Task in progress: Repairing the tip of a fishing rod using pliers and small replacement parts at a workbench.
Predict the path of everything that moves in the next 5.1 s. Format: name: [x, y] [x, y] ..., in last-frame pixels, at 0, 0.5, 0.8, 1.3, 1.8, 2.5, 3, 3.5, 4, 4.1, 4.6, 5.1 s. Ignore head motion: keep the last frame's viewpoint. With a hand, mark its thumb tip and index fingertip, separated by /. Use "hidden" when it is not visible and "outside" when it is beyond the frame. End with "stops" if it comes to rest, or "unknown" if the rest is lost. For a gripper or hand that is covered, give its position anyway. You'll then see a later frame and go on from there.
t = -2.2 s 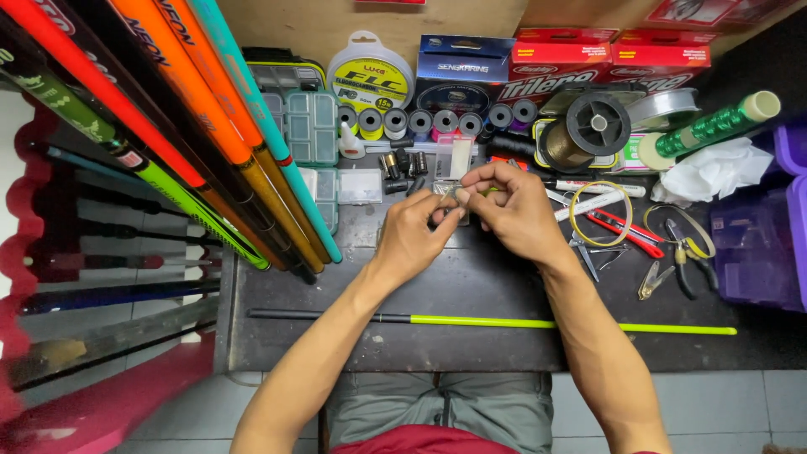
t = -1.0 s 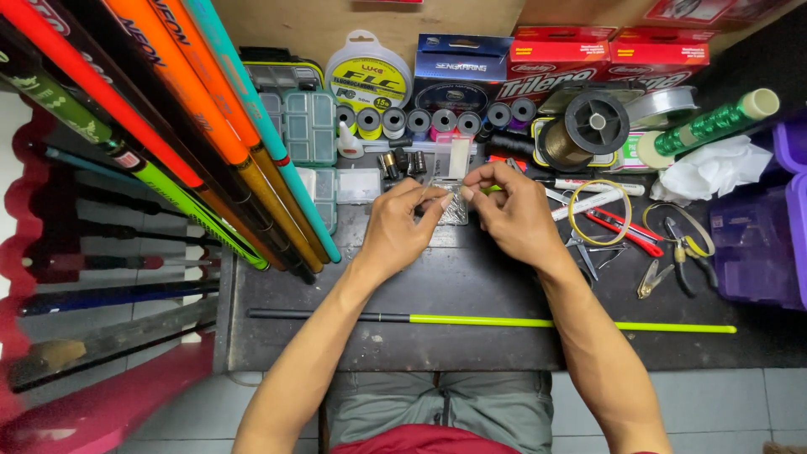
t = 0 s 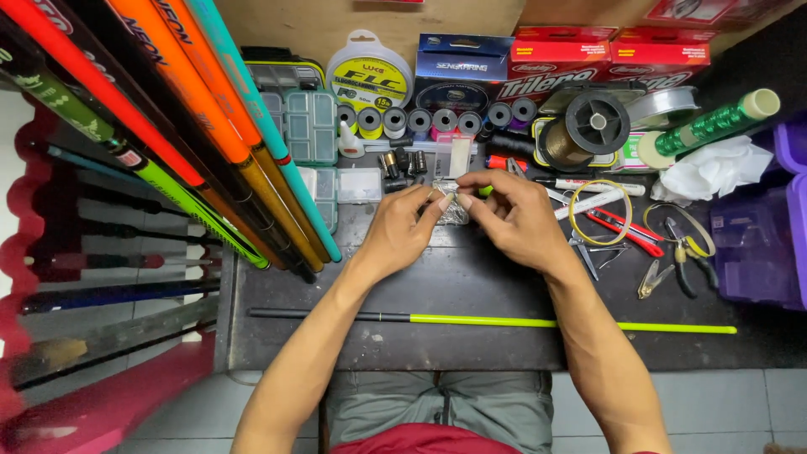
long thin metal needle: [440, 191] [442, 193] [442, 194] [448, 197] [454, 200] hidden hidden hidden hidden hidden hidden hidden
left hand: [445, 200]/[447, 208] [453, 204]/[452, 218] [451, 207]/[450, 221] [445, 196]/[446, 213] [456, 205]/[466, 191] [453, 206]/[465, 192] [440, 200]/[448, 183] [449, 209]/[454, 191] [453, 215]/[471, 202] [453, 215]/[471, 202] [449, 208]/[465, 197] [455, 209]/[466, 196]
right hand: [468, 201]/[460, 185] [463, 207]/[453, 192] [461, 214]/[453, 198] [470, 207]/[465, 195] [476, 194]/[483, 189] [473, 198]/[479, 200] [492, 190]/[496, 192] [487, 197]/[479, 186] [470, 208]/[465, 192] [469, 206]/[464, 195] stops

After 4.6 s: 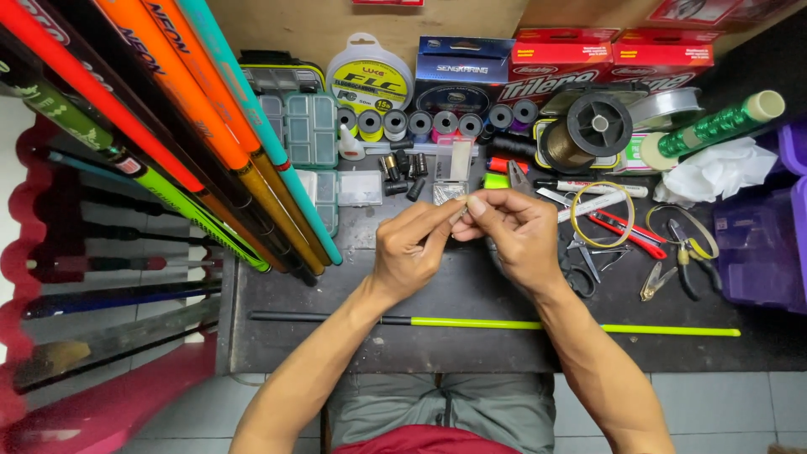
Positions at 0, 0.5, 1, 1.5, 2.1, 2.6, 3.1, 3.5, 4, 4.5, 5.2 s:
rusty pliers with black handles: [520, 178] [520, 178] [529, 211] [548, 213] [547, 305] [537, 313] [541, 311] [545, 304] [542, 328] [546, 313] [540, 326]
tiny metal rod tip part: [465, 206] [467, 207] [445, 185] [449, 193] [469, 280] [477, 287] [483, 286] [484, 281] [485, 296] [479, 296] [486, 296]
left hand: [449, 213]/[465, 201] [455, 213]/[466, 201] [439, 200]/[445, 184] [444, 207]/[449, 191] [464, 289]/[468, 279] [462, 297]/[467, 290] [458, 298]/[474, 293] [467, 284]/[479, 285] [467, 296]/[476, 304] [463, 297]/[471, 301] [468, 298]/[479, 304]
right hand: [473, 202]/[466, 199] [471, 204]/[464, 205] [509, 230]/[543, 197] [546, 222]/[553, 203] [531, 315]/[567, 331] [523, 327]/[569, 334] [552, 320]/[594, 334] [566, 302]/[604, 338] [527, 348]/[554, 354] [536, 324]/[577, 332] [523, 343]/[547, 345]

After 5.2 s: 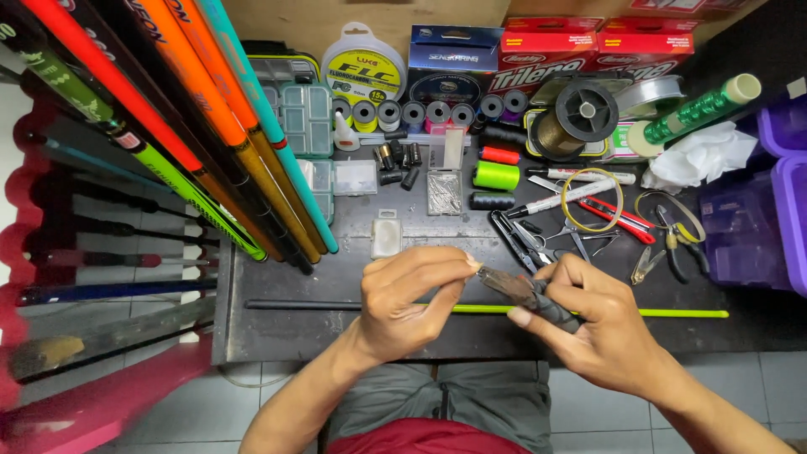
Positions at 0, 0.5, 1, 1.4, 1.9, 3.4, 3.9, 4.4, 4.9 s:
rusty pliers with black handles: [532, 296] [532, 298] [543, 294] [547, 292] [523, 281] [503, 270] [514, 216] [499, 185] [489, 202]
tiny metal rod tip part: [479, 269] [482, 270] hidden hidden hidden hidden [477, 182] [464, 152] [455, 175]
left hand: [461, 267]/[472, 271] [464, 271]/[475, 273] [478, 258]/[490, 257] [484, 265]/[478, 249] [411, 238]/[390, 216] [403, 238]/[391, 218] [475, 198]/[457, 166] [461, 158]/[458, 140] [451, 168]/[451, 162]
right hand: [516, 316]/[539, 317] [512, 312]/[545, 317] [556, 302]/[536, 295] [560, 296]/[545, 294] [531, 286]/[523, 293] [494, 276]/[511, 267] [493, 227]/[535, 242] [480, 199]/[510, 220] [472, 215]/[504, 229]

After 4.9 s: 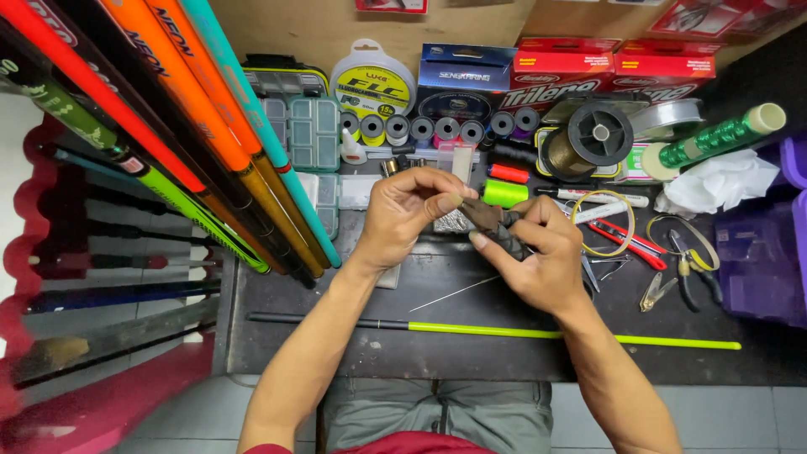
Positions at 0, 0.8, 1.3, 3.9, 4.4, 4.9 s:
rusty pliers with black handles: [497, 227] [494, 242] [496, 239] [537, 199] [531, 216] [528, 212]
long thin metal needle: [455, 293] [455, 293] [455, 293] [455, 293] [455, 293] [489, 279]
tiny metal rod tip part: [463, 201] [451, 228] [452, 222] hidden hidden hidden
left hand: [459, 197]/[459, 190] [450, 231]/[450, 221] [451, 226]/[448, 216] unknown
right hand: [479, 239]/[511, 255] [479, 249]/[509, 261] [491, 243]/[514, 258] [526, 213]/[544, 212] [524, 233]/[540, 224] [514, 222]/[524, 218]

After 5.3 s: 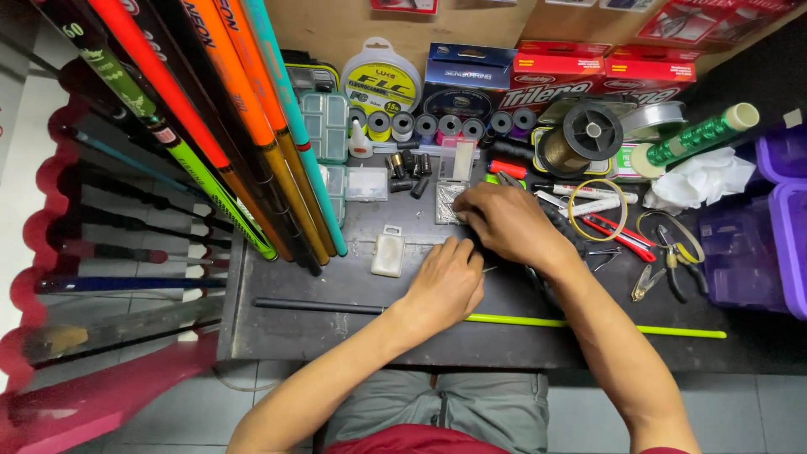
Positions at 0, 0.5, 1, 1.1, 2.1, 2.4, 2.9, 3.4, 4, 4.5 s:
long thin metal needle: [488, 269] [490, 256] [492, 244] [492, 243] [446, 187] [443, 182] [429, 180] [438, 201] [456, 187] [462, 199]
tiny metal rod tip part: hidden hidden [458, 193] [459, 191] [469, 183] [468, 182] [466, 189] [465, 196] [484, 187] [474, 193]
left hand: [474, 279]/[471, 268] [470, 270]/[471, 260] [470, 261]/[476, 254] [475, 260]/[480, 251] [465, 200]/[467, 199] [460, 192]/[463, 197] [446, 187]/[447, 194] [461, 201]/[461, 207] [450, 193]/[458, 179] [466, 202]/[471, 191]
right hand: [467, 215]/[460, 208] [462, 210]/[457, 202] [468, 198]/[461, 186] [469, 195]/[462, 182] [472, 189]/[474, 174] [473, 190]/[476, 176] [471, 196]/[473, 182] [474, 201]/[470, 189] [487, 191]/[492, 184] [483, 192]/[491, 200]

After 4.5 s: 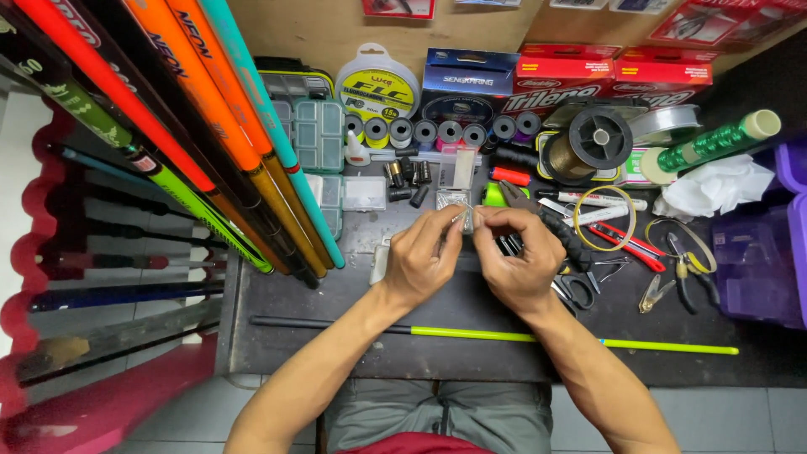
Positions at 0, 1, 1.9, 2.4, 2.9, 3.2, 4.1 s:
right hand: [481, 211]/[489, 220] [489, 211]/[496, 211] [477, 222]/[470, 207] [477, 219]/[468, 213] [478, 218]/[471, 218] [478, 212]/[472, 214] [525, 230]/[537, 195]

